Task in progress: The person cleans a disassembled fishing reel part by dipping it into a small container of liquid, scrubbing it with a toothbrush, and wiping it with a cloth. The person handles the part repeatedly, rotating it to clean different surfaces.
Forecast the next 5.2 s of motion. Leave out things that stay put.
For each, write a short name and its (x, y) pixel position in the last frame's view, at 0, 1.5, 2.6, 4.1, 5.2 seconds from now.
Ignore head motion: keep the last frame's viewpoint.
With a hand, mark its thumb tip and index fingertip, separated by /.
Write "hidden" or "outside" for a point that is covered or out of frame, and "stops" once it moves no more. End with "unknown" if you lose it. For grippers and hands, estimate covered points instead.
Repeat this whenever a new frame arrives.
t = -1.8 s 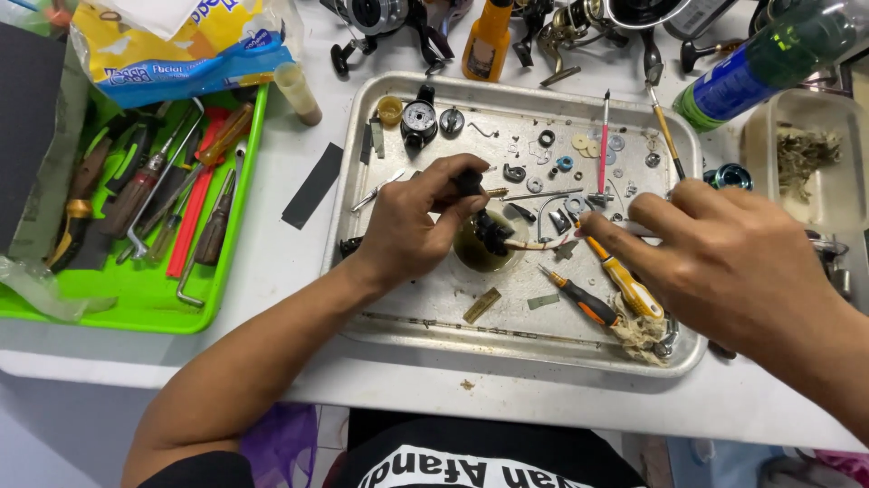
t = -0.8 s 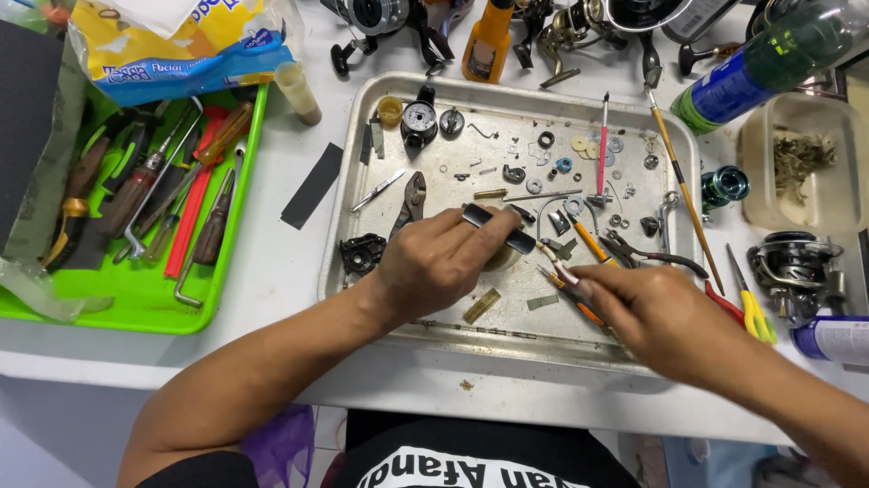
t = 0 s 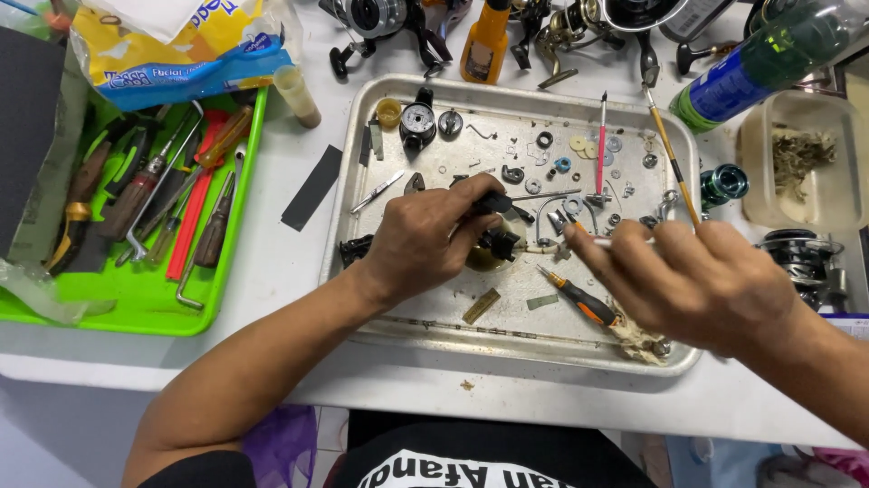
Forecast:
black fishing reel body: (494, 233) (499, 227) (510, 252) (497, 226) (495, 222)
white toothbrush: (587, 244) (587, 256) (581, 290) (570, 271) (611, 268)
left hand: (497, 219)/(495, 181) (502, 223)/(501, 180) (524, 249)/(536, 240) (502, 233)/(511, 204) (496, 222)/(502, 195)
right hand: (615, 234)/(568, 228) (577, 253)/(560, 240) (590, 270)/(562, 309) (584, 291)/(571, 256) (625, 276)/(608, 295)

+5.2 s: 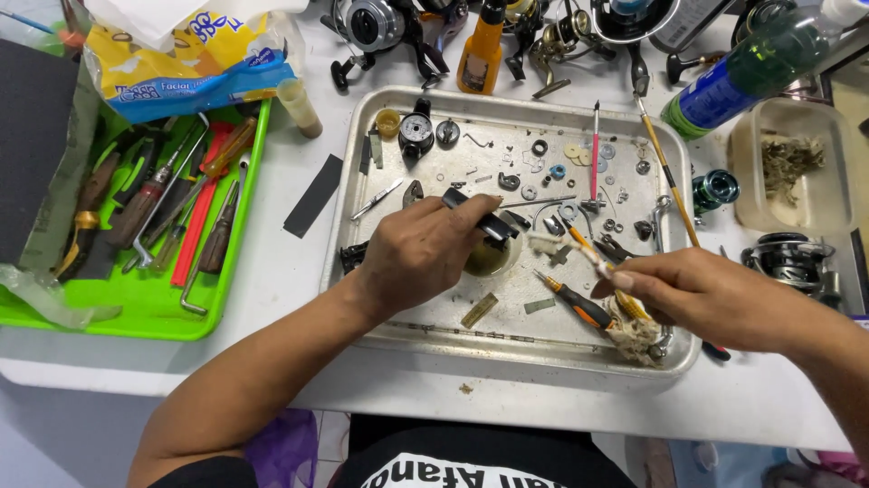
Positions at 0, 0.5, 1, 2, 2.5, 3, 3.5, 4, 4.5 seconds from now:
black fishing reel body: (489, 225) (488, 241) (490, 242) (484, 232) (488, 249) (490, 251) (481, 238) (481, 235) (487, 225)
left hand: (489, 225)/(495, 199) (471, 212)/(467, 175) (468, 228)/(466, 188) (474, 231)/(475, 199) (494, 267)/(498, 270) (480, 305)/(492, 295) (472, 275)/(490, 238) (452, 228)/(472, 207) (454, 249)/(489, 245)
right hand: (617, 278)/(602, 297) (630, 276)/(631, 258) (613, 279)/(617, 259) (607, 273)/(612, 252) (603, 280)/(609, 263) (606, 284)/(615, 267) (591, 268)/(596, 250) (497, 285)/(486, 196) (510, 261)/(504, 199)

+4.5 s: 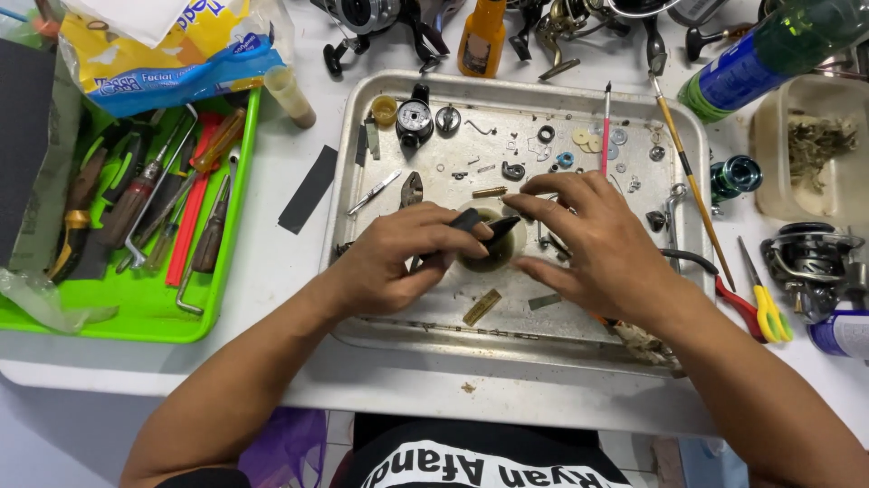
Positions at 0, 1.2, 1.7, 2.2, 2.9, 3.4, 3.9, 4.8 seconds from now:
black fishing reel body: (486, 228) (502, 242) (502, 242) (504, 240) (502, 228) (487, 263) (492, 275) (475, 281)
left hand: (451, 253)/(488, 250) (497, 327)/(486, 330) (503, 326)/(485, 333) (463, 354)/(475, 326) (486, 280)/(466, 235) (475, 287)/(478, 243) (487, 301)/(500, 276) (484, 297)/(497, 263)
right hand: (512, 262)/(505, 197) (504, 265)/(510, 217) (495, 260)/(507, 214) (501, 262)/(511, 207) (499, 243)/(527, 196) (495, 274)/(528, 245) (504, 271)/(503, 268) (499, 277)/(500, 278)

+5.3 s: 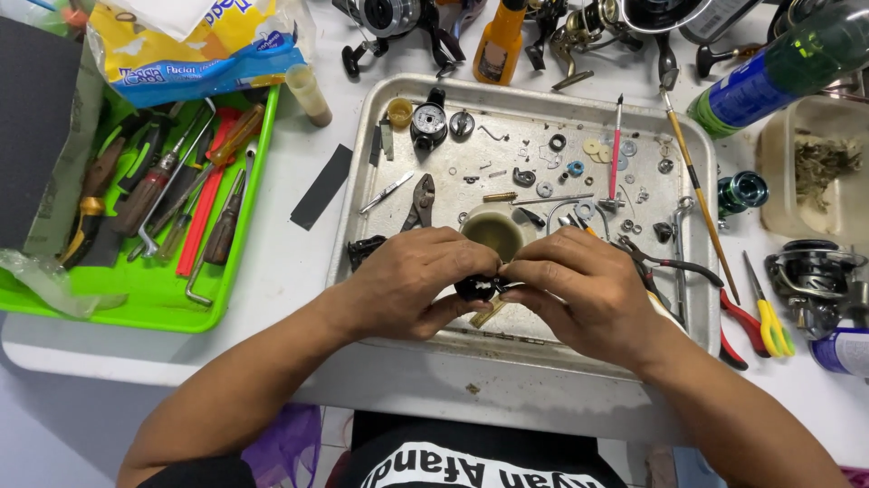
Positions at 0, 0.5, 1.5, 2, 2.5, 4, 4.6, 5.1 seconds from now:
right hand: (507, 279)/(499, 272) (508, 276)/(504, 274) (507, 287)/(504, 282) (503, 284)/(498, 267) (512, 275)/(504, 269) (516, 281)/(506, 282) (515, 278)/(509, 284) (517, 274)/(514, 284)

